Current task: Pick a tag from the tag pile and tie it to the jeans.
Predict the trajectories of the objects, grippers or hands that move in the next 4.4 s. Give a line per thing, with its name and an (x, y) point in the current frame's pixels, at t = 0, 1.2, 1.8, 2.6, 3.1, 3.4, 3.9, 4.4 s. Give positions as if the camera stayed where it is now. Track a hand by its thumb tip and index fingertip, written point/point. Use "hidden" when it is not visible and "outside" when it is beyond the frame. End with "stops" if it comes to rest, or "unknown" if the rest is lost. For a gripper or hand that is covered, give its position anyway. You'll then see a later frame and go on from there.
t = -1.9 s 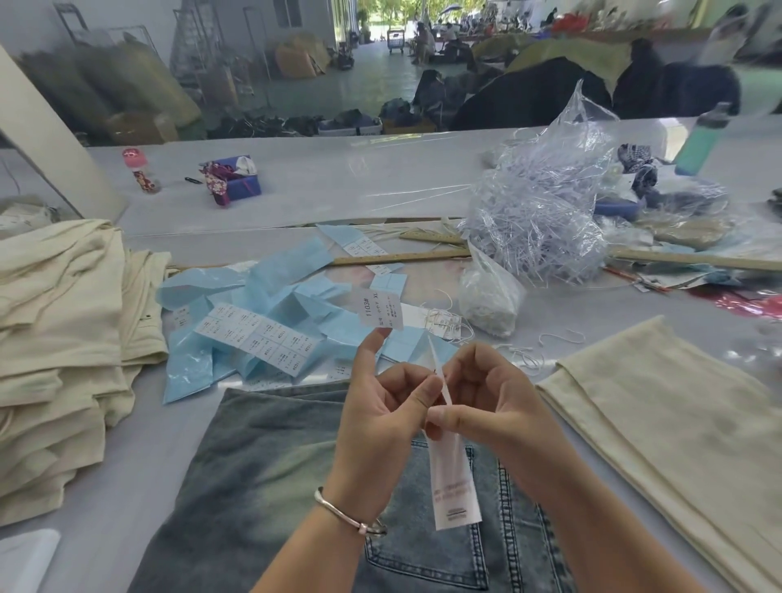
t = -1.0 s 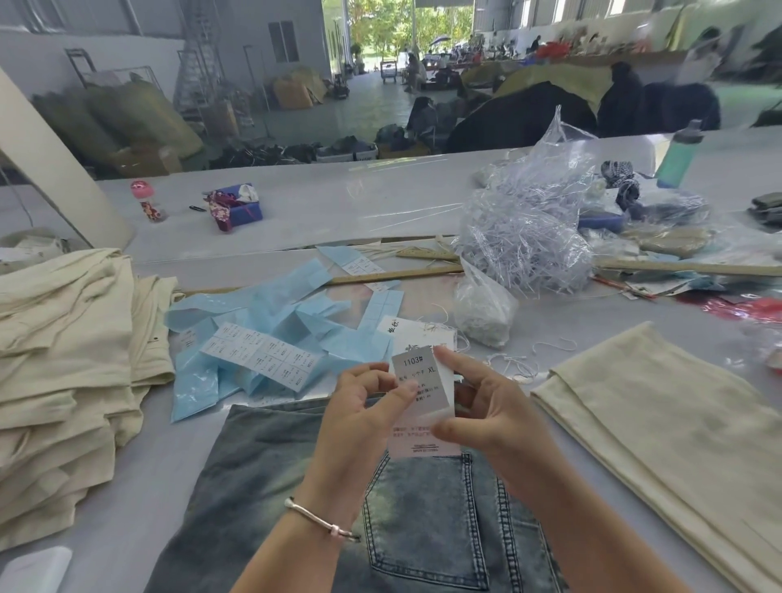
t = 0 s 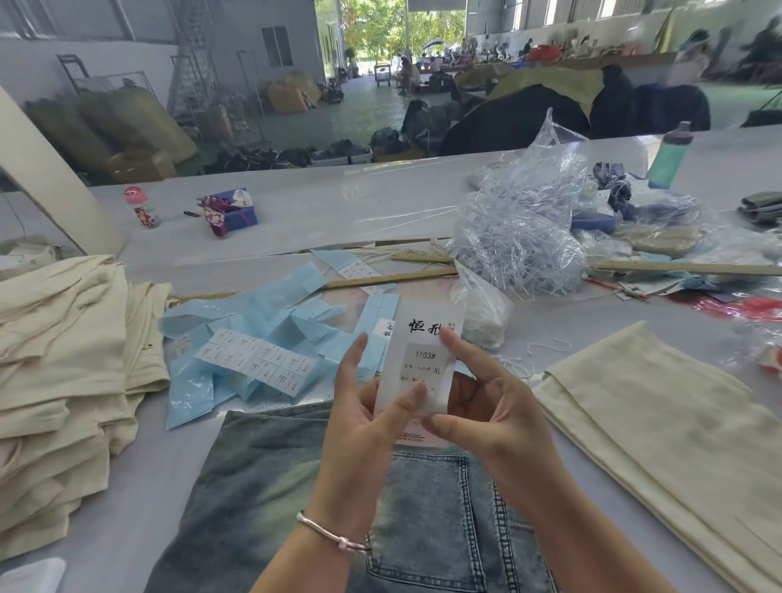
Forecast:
white hang tag: (418, 373) (412, 419) (385, 399) (414, 428) (433, 466) (492, 482) (591, 476) (636, 468)
small white size sticker: (422, 370) (410, 418) (382, 409) (420, 434) (434, 475) (487, 479) (561, 470) (621, 463)
white tag string: hidden (458, 372) (454, 398) (421, 366) (479, 457) (508, 447) (553, 414) (573, 437)
left hand: (427, 388)/(373, 328) (412, 381)/(418, 405) (381, 374)/(388, 372) (422, 386)/(421, 370) (442, 410)/(447, 401) (438, 398)/(467, 409) (541, 415)/(549, 391) (539, 431)/(545, 416)
right hand: (422, 422)/(436, 331) (461, 352)/(472, 338) (453, 391)/(442, 386) (425, 369)/(436, 383) (448, 397)/(454, 410) (479, 415)/(476, 428) (568, 409)/(551, 368) (666, 366)/(669, 368)

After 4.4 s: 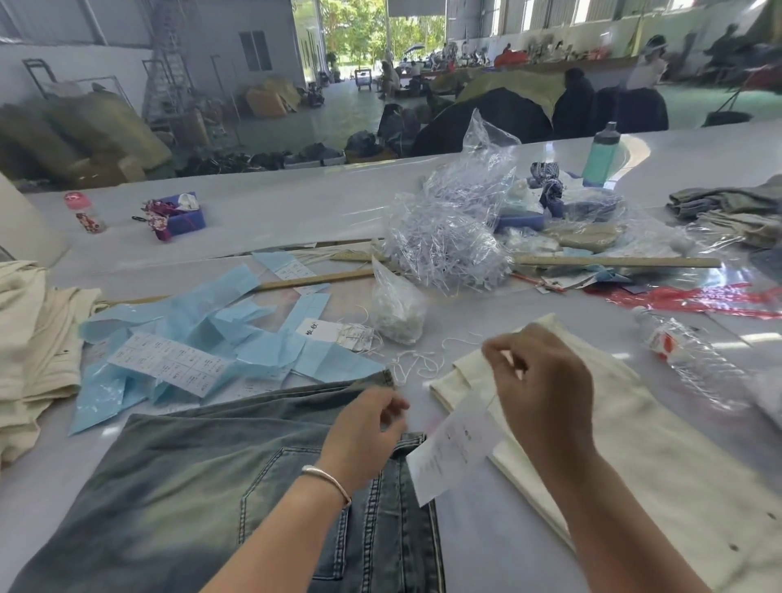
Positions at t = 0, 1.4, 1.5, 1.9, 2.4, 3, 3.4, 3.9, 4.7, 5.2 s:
white hang tag: (455, 447) (453, 388) (453, 388) (453, 388) (471, 382) (446, 428) (451, 431) (451, 437) (456, 477) (470, 504)
small white size sticker: (459, 445) (457, 392) (457, 392) (457, 392) hidden hidden hidden hidden (460, 476) hidden
white tag string: (418, 422) (407, 436) (406, 433) (425, 440) (428, 423) (428, 419) (431, 416) (432, 419) (418, 433) hidden
faded blue jeans: (263, 489) (263, 489) (263, 489) (263, 489) (263, 489) (263, 489) (263, 489) (263, 489) (263, 489) (246, 520)
left hand: (402, 419)/(410, 405) (396, 432)/(399, 436) (387, 419)/(392, 423) (401, 421)/(401, 423) (422, 418)/(420, 423) (429, 414)/(423, 419) (431, 415)/(427, 419) (431, 417)/(427, 420) (410, 428)/(393, 434) (128, 513)/(60, 521)
right hand: (490, 350)/(490, 352) (411, 449)/(406, 449) (431, 441)/(422, 438) (436, 439)/(431, 439) (434, 422)/(433, 420) (429, 421)/(427, 421) (433, 416)/(431, 418) (434, 420)/(433, 420) (433, 411)/(426, 404) (331, 484)/(389, 423)

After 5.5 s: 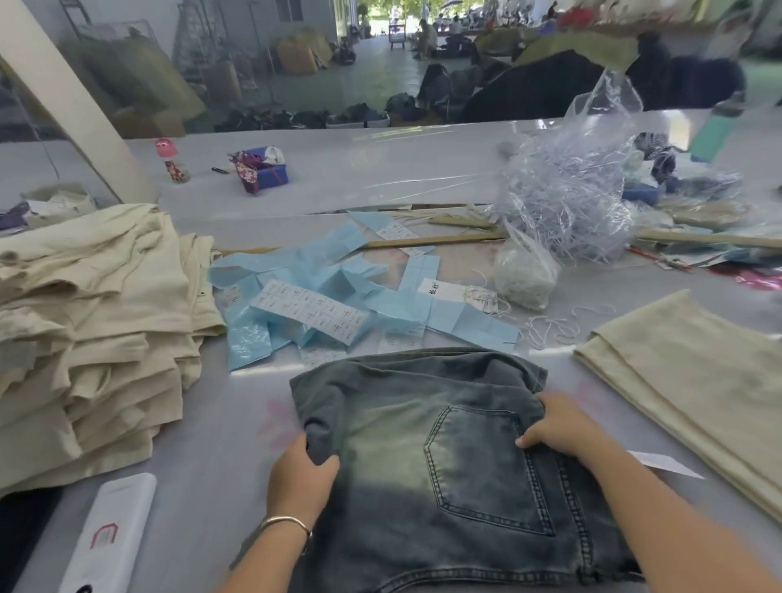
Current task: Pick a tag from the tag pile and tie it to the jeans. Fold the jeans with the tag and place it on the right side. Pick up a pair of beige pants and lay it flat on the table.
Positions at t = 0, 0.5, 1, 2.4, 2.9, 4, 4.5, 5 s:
white hang tag: (660, 463) outside outside hidden hidden hidden hidden hidden
faded blue jeans: (434, 471) (769, 427) outside hidden hidden hidden hidden hidden
beige pants: (79, 259) hidden hidden (2, 258) outside outside outside (7, 280)
left hand: (334, 454)/(322, 443) (590, 338)/(577, 329) (714, 343)/(703, 314) (30, 282)/outside outside outside outside outside
right hand: (516, 445)/(522, 419) outside outside (61, 275)/(57, 261) (28, 218)/(47, 245) (10, 165)/outside outside outside

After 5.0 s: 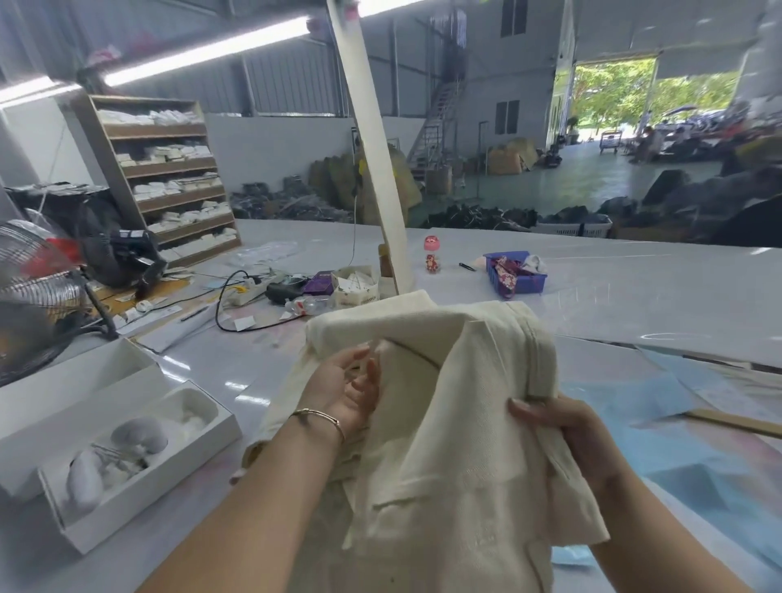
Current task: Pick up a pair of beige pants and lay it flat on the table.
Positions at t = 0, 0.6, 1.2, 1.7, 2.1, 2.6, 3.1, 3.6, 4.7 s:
beige pants: (446, 440) outside hidden hidden hidden hidden hidden hidden outside
left hand: (376, 346)/(378, 346) (394, 436)/(374, 426) unknown
right hand: (507, 425)/(478, 396) outside unknown

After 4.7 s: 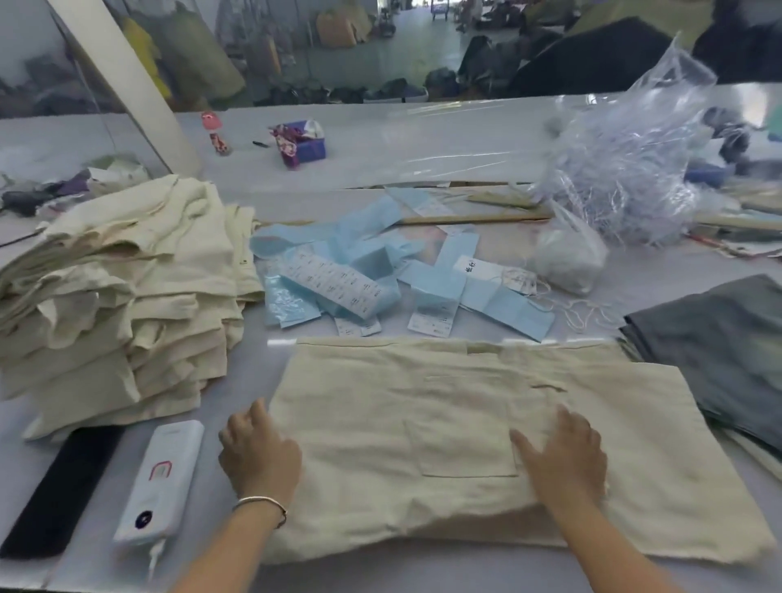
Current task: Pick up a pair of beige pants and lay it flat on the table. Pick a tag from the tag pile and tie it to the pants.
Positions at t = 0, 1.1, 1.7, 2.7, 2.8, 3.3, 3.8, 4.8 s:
beige pants: (489, 446) (446, 448) (456, 453) (449, 470) (448, 469) (443, 470) (441, 469) (450, 467)
left hand: (282, 446)/(263, 408) (528, 421)/(504, 376) (483, 399)/(489, 399) (510, 362)/(492, 370) (552, 384)/(522, 391) (507, 412)/(504, 402) (485, 410)/(506, 386) (529, 414)/(523, 413)
right hand: (515, 426)/(554, 402) (552, 390)/(551, 381) (562, 384)/(555, 368) (536, 373)/(544, 368) (534, 361)/(534, 357) (552, 398)/(554, 373) (538, 401)/(535, 392) (532, 386)/(542, 383)

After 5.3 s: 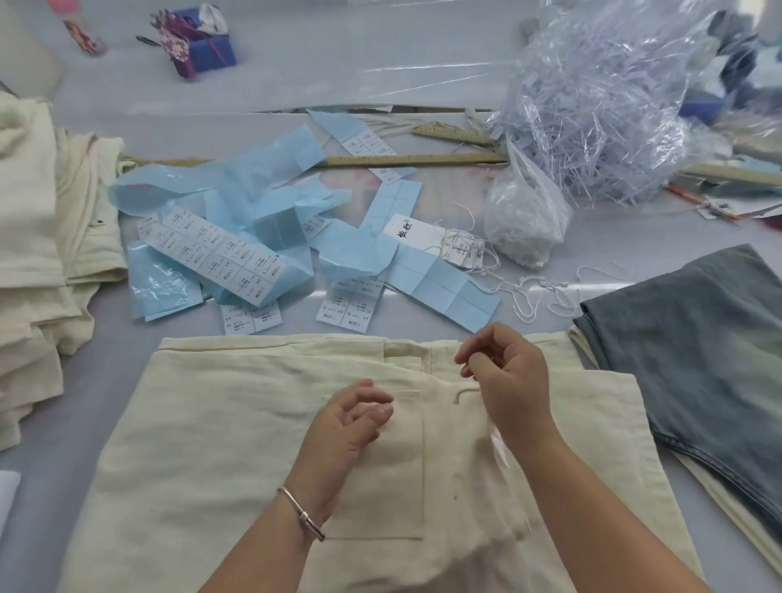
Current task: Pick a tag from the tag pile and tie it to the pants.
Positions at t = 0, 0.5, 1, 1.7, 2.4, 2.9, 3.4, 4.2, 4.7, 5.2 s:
small white size sticker: hidden hidden hidden hidden (347, 291) (341, 246) (509, 305) (469, 342) (475, 321) (470, 314)
left hand: (392, 411)/(393, 404) (337, 283)/(324, 231) (325, 244)/(328, 262) (358, 296)/(356, 280) (351, 289)/(351, 284) (318, 277)/(315, 262) (427, 301)/(435, 293) (462, 346)/(457, 347) (458, 330)/(462, 325) (452, 330)/(463, 318)
right hand: (475, 364)/(463, 360) (389, 301)/(385, 295) (354, 291)/(363, 290) (366, 293)/(360, 273) (372, 269)/(361, 277) (377, 293)/(370, 279) (522, 304)/(536, 306) (511, 311)/(516, 317) (526, 303)/(528, 315) (493, 314)/(488, 299)

